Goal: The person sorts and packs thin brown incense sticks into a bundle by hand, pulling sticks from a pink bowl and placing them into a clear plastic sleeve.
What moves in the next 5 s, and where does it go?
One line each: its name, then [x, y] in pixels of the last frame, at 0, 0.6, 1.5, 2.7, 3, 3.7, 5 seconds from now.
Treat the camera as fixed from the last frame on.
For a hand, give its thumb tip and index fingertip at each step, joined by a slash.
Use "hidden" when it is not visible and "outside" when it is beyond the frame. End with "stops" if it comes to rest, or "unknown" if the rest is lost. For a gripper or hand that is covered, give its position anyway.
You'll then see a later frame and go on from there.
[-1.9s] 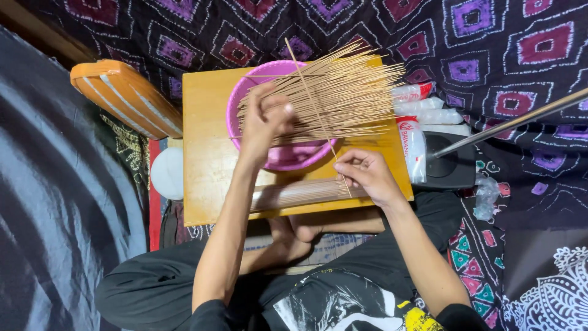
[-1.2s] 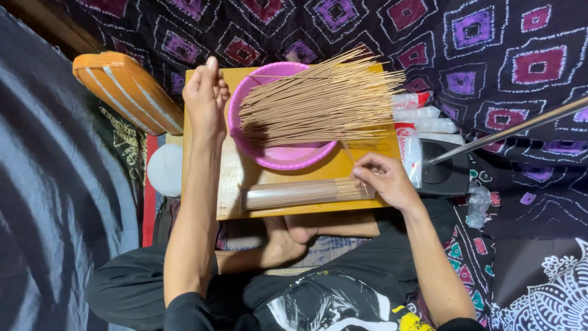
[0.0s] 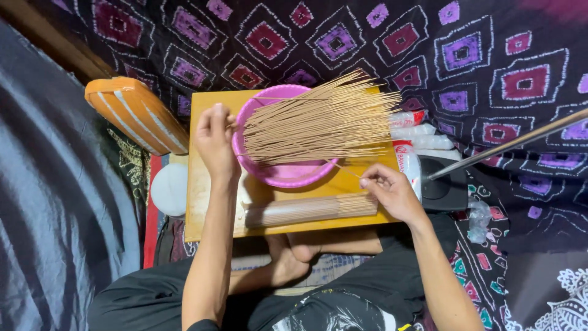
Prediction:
thin brown incense stick: [301, 151] [306, 151] [304, 157] [315, 154] [322, 154] [315, 155] [308, 165]
left hand: [221, 105]/[227, 114] [318, 149]/[314, 146] [312, 154]/[310, 149] [278, 144]/[275, 141] [260, 143]/[260, 145] [277, 145]/[273, 143] [303, 193]/[306, 189]
right hand: [362, 182]/[360, 177] [342, 168]/[340, 163] [347, 169]/[345, 165] [368, 165]/[366, 163] [372, 160]/[368, 158] [366, 166]/[365, 162] [318, 97]/[322, 99]

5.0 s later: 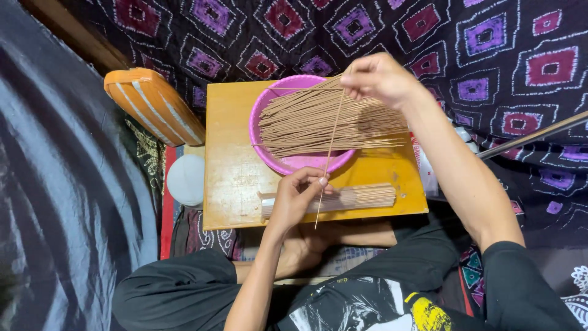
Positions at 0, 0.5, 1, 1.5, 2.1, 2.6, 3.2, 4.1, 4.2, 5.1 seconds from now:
thin brown incense stick: [330, 153] [329, 143] [307, 119] [323, 130] [326, 118] [329, 130] [325, 129] [340, 114] [334, 110] [333, 141]
left hand: [326, 180]/[328, 177] [329, 172]/[334, 169] [325, 145]/[331, 145] [323, 123]/[318, 124] [364, 151]/[359, 141] [337, 129]/[335, 128] [363, 159]/[356, 152] [314, 134]/[314, 123] [338, 174]/[340, 166] [332, 175]/[340, 168]
right hand: [341, 84]/[344, 86] [326, 137]/[329, 138] [339, 159]/[327, 164] [358, 162]/[352, 162] [361, 155]/[358, 150] [371, 156]/[366, 154] [358, 163]/[355, 157] [340, 157]/[341, 156] [334, 150]/[333, 151] [329, 131]/[332, 132]

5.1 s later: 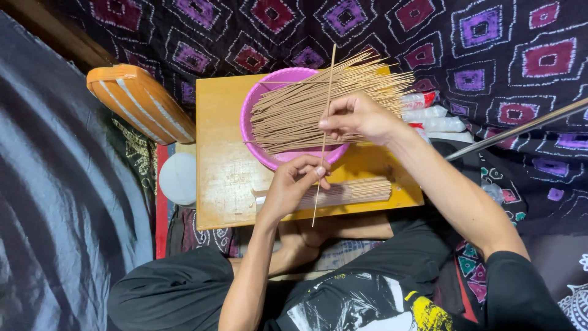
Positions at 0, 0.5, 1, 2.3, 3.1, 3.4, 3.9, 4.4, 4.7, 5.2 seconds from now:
thin brown incense stick: [324, 135] [300, 115] [321, 125] [353, 153] [430, 190] [423, 190] [389, 191] [383, 189] [378, 188] [354, 188]
left hand: [324, 170]/[332, 162] [312, 137]/[320, 134] [307, 96]/[316, 95] [294, 137]/[296, 145] [317, 206]/[317, 188] [317, 205]/[317, 187] [316, 203]/[316, 185] [316, 203]/[315, 185] [314, 203]/[315, 186] [314, 207]/[315, 191]
right hand: [320, 125]/[324, 125] [336, 135]/[325, 151] [342, 179]/[340, 177] [414, 179]/[409, 175] [484, 197]/[478, 193] [474, 194]/[470, 192] [440, 191]/[434, 189] [436, 188]/[432, 187] [430, 187]/[425, 184] [408, 181]/[403, 179]

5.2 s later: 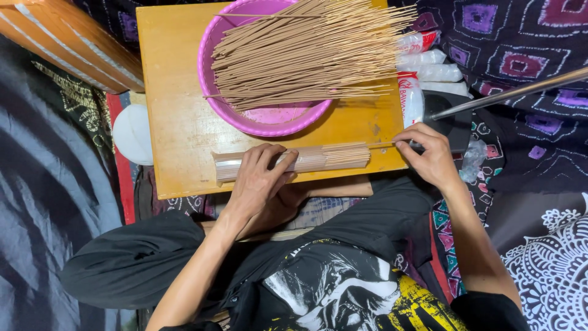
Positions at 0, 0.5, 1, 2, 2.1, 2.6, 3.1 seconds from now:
thin brown incense stick: [338, 149] [360, 148] [331, 150] [304, 152] [303, 152] hidden hidden
left hand: [292, 172]/[294, 155] [292, 173]/[294, 156] [293, 173]/[293, 158] [291, 172]/[291, 159] [292, 171]/[291, 158] [272, 180]/[273, 155] [255, 182]/[255, 153]
right hand: [398, 142]/[393, 140] [428, 144]/[425, 140] [396, 145]/[392, 142] [372, 148]/[364, 145] [371, 147]/[363, 144] [356, 164]/[359, 140] [334, 174]/[337, 150]

